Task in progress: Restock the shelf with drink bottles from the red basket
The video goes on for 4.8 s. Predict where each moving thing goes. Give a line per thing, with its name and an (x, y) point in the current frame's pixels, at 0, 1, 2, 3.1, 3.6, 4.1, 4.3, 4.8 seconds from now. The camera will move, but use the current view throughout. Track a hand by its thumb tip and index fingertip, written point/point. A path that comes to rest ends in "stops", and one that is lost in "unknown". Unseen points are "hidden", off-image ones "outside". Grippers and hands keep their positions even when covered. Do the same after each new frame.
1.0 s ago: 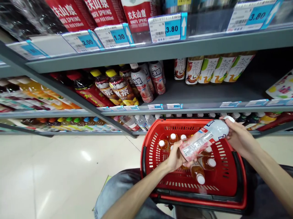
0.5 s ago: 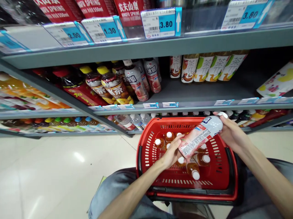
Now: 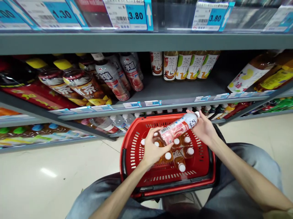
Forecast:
white and pink drink bottle: (179, 128) (182, 132) (176, 145) (162, 130) (147, 96) (153, 85) (154, 83) (155, 81)
left hand: (172, 142)/(164, 129) (175, 149)/(168, 136) (166, 159)/(167, 153) (171, 154)/(175, 147) (171, 158)/(174, 148) (170, 156)/(172, 148) (172, 157)/(173, 148) (168, 157)/(173, 149)
right hand: (198, 110)/(192, 111) (202, 112)/(197, 109) (175, 147)/(177, 133) (165, 132)/(169, 114) (148, 102)/(156, 73) (150, 90)/(157, 66) (150, 87)/(156, 68) (155, 98)/(160, 90)

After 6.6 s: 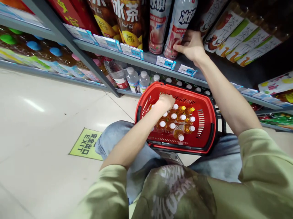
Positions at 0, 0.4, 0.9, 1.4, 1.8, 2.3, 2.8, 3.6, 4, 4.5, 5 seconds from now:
white and pink drink bottle: (149, 127) (149, 127) (150, 127) (151, 128) (184, 121) (216, 102) (210, 101) (201, 104) (201, 109) (203, 105) (202, 102)
left hand: (169, 103)/(171, 102) (158, 93)/(161, 90) (165, 100)/(165, 95) (165, 102)/(165, 97) (186, 108)/(180, 113) (198, 119)/(195, 102) (197, 113)/(190, 100) (186, 112)/(193, 115) (188, 121)/(195, 127) (187, 114)/(197, 113) (194, 111)/(186, 101)
right hand: (173, 49)/(176, 36) (180, 71)/(183, 71) (148, 130)/(146, 131) (151, 134)/(149, 130) (190, 122)/(192, 117) (242, 93)/(243, 92) (234, 92)/(233, 92) (216, 94)/(217, 98) (214, 97)/(214, 97) (219, 94)/(219, 95) (224, 90)/(221, 93)

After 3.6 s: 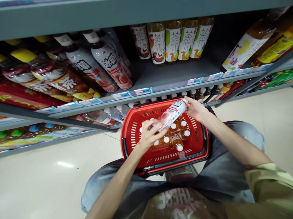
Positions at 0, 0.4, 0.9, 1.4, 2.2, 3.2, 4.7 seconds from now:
white and pink drink bottle: (172, 114) (175, 118) (174, 115) (172, 112) (169, 116) hidden (77, 71)
left hand: (162, 129)/(167, 129) (167, 136)/(174, 140) (162, 130)/(167, 128) (166, 126)/(157, 118) (153, 119)/(163, 129) (130, 108)/(143, 107) (132, 107)/(139, 109)
right hand: (184, 97)/(185, 100) (184, 99)/(183, 100) (185, 96)/(185, 98) (185, 91)/(186, 95) (179, 100)/(180, 94) unknown

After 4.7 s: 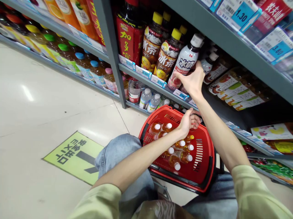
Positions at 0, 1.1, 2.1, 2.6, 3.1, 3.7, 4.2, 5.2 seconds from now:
left hand: (192, 109)/(199, 115) (191, 108)/(197, 115) (194, 107)/(199, 98) (188, 101)/(191, 89) (188, 101)/(190, 89) (187, 101)/(192, 91) (187, 101)/(193, 91) (186, 100)/(191, 91)

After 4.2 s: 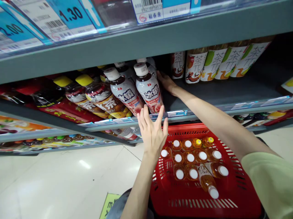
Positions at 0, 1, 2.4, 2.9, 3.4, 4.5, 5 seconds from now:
yellow-capped bottle with yellow label: (208, 142) (208, 142) (208, 142) (208, 142) (211, 143) (220, 148) (237, 160)
left hand: (165, 120)/(163, 106) (164, 120)/(161, 107) (167, 121)/(161, 107) (167, 125)/(164, 116) (182, 140)/(181, 138) (185, 148)/(185, 141) (228, 185)/(212, 152)

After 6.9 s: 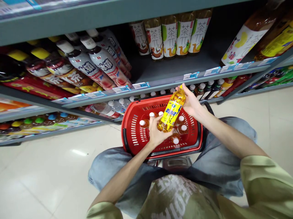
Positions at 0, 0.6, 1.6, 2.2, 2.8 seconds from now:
yellow-capped bottle with yellow label: (173, 110) (172, 111) (174, 113) (179, 115) (241, 89)
left hand: (172, 129)/(163, 115) (158, 117)/(170, 124) (173, 127)/(164, 117) (173, 127)/(167, 116) (171, 136)/(177, 133)
right hand: (182, 82)/(179, 88) (181, 82)/(180, 86) (180, 93)/(184, 95) (189, 101)/(194, 93) (256, 70)/(265, 56)

